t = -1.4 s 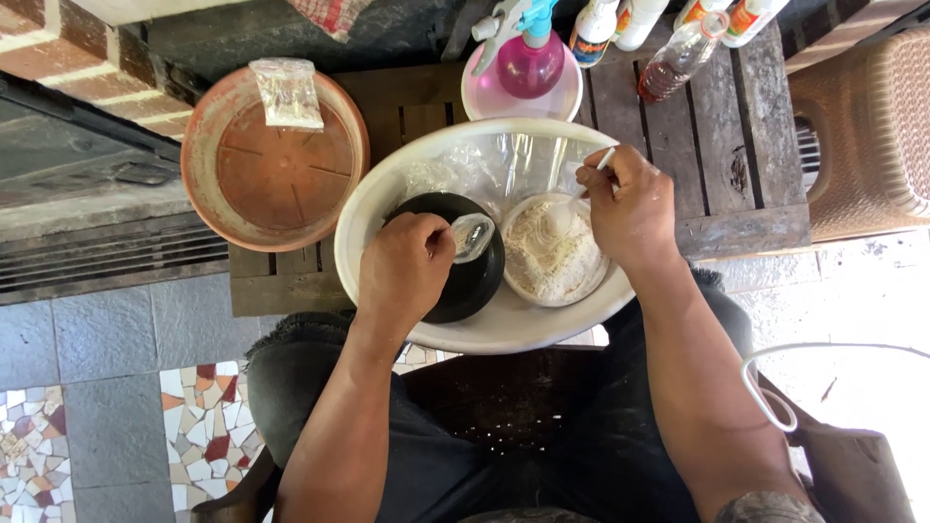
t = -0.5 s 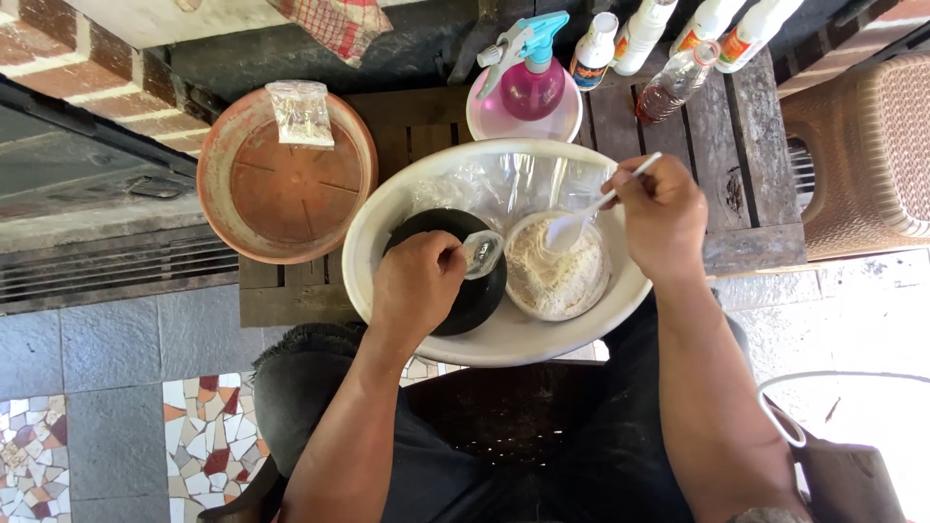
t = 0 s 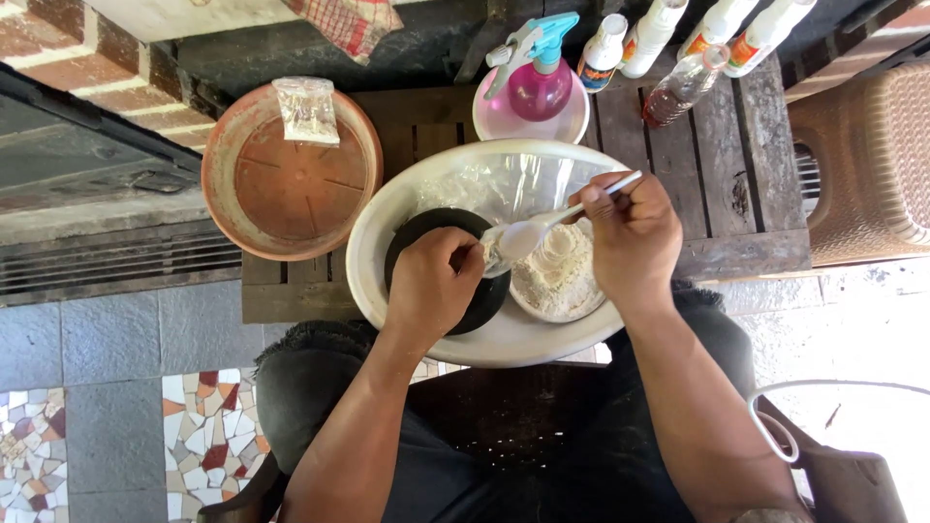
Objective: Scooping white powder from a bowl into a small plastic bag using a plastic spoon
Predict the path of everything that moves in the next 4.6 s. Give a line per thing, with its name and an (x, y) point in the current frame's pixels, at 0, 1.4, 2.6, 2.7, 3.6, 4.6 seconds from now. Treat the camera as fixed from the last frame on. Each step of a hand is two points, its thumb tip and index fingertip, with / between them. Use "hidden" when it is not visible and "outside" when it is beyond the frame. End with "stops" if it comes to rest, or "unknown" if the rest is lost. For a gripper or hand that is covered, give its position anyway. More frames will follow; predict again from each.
white plastic spoon: (555, 218) (569, 217) stops
left hand: (478, 249)/(478, 253) (453, 250)/(455, 251) (454, 249)/(457, 252) (456, 250)/(459, 254) (456, 253)/(460, 254) (461, 247)/(462, 246)
right hand: (593, 186)/(599, 192) (579, 198)/(573, 194) (596, 197)/(587, 194) (597, 198)/(588, 194) (592, 208)/(586, 203) (579, 208)/(575, 203)

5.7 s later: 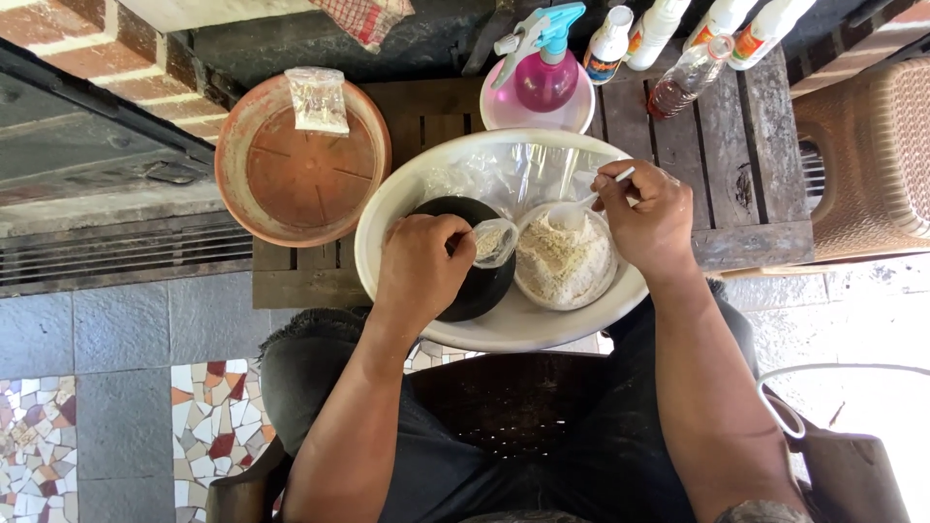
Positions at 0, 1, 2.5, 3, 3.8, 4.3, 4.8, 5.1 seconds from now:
white plastic spoon: (589, 200) (590, 201) (597, 199) (609, 199) (507, 238) (583, 196) stops
right hand: (604, 176)/(600, 176) (608, 176)/(601, 180) (613, 173)/(604, 180) (644, 165)/(632, 163) (513, 232)/(507, 228) (605, 183)/(598, 182) stops

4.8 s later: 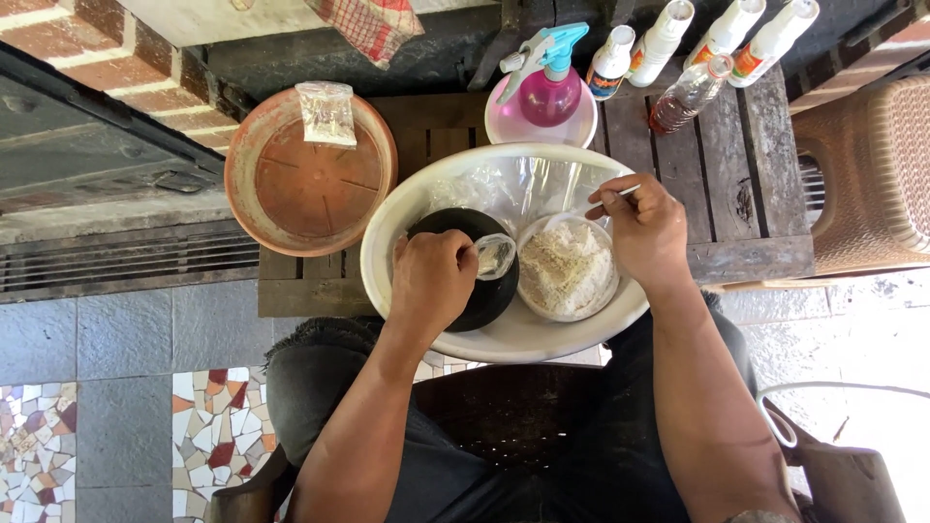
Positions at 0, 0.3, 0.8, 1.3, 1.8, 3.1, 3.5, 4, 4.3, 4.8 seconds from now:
right hand: (610, 195)/(602, 195) (611, 190)/(605, 193) (616, 189)/(606, 190) (626, 184)/(617, 184) (642, 178)/(627, 185) (614, 197)/(604, 189) (599, 201)/(592, 193) (621, 200)/(610, 195) (614, 202)/(604, 202) (593, 210)/(584, 206)

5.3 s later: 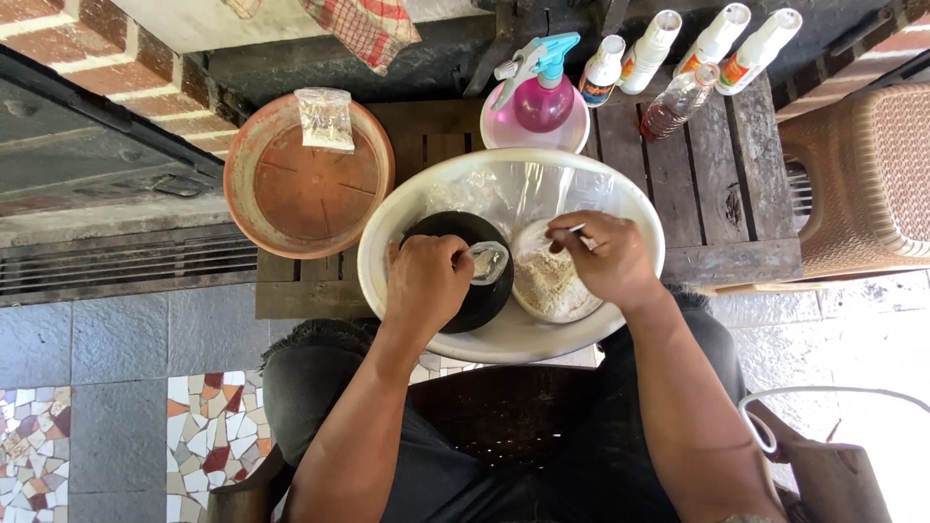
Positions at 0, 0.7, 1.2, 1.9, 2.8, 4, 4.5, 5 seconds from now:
white plastic spoon: (554, 237) (576, 224) stops
right hand: (555, 232)/(548, 230) (589, 210)/(578, 211) (593, 207)/(586, 202) (584, 211)/(577, 208) (581, 208)/(576, 205) (593, 201)/(588, 197) stops

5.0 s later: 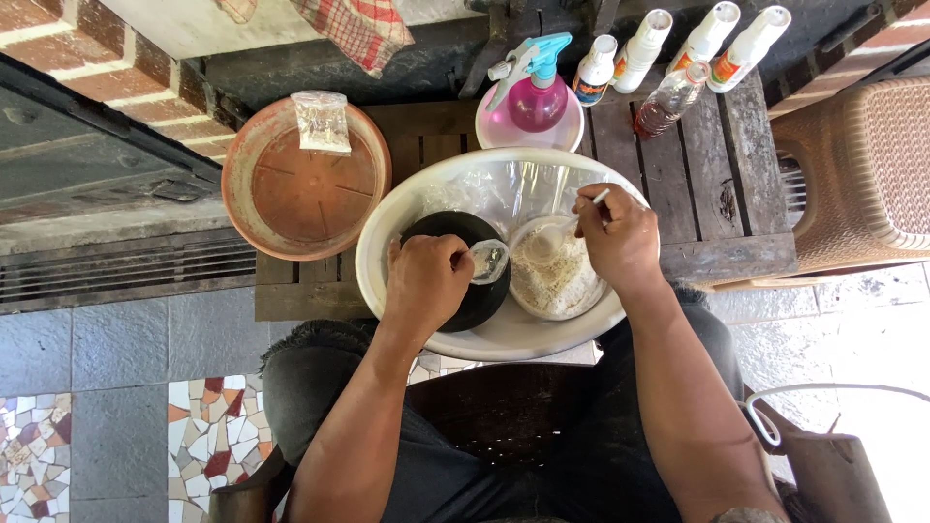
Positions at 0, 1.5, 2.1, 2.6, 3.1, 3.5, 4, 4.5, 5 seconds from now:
white plastic spoon: (570, 224) (587, 216) (529, 236) (571, 213) (569, 219) (574, 214) stops
right hand: (586, 201)/(582, 199) (616, 187)/(608, 181) (546, 217)/(542, 214) (600, 197)/(591, 190) (588, 204)/(580, 193) (600, 195)/(593, 188) (596, 197)/(592, 189) (600, 196)/(596, 189) (594, 200)/(589, 191)

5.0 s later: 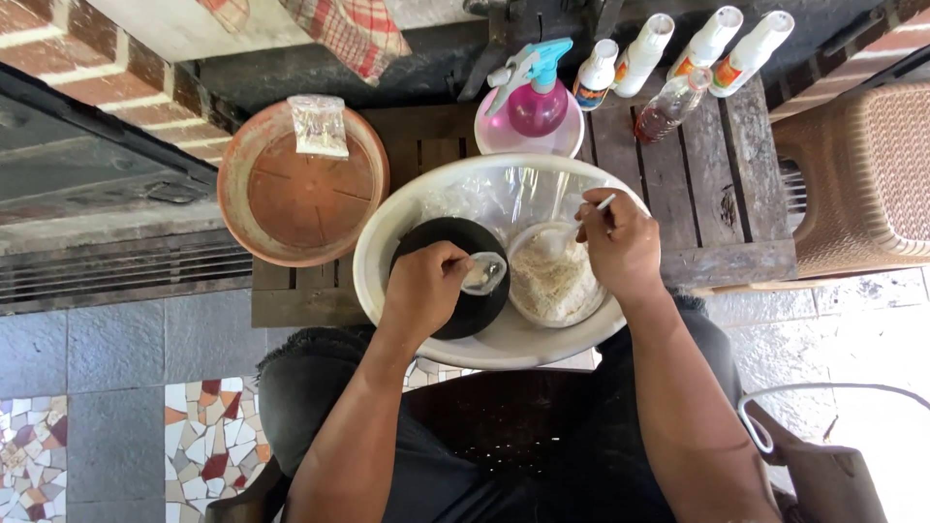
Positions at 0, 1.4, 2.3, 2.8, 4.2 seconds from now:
white plastic spoon: (577, 227) (579, 227) (519, 247) (575, 223) (566, 233)
right hand: (594, 208)/(588, 199) (593, 205)/(588, 198) (536, 231)/(531, 227) (604, 208)/(594, 195) (582, 220)/(572, 204)

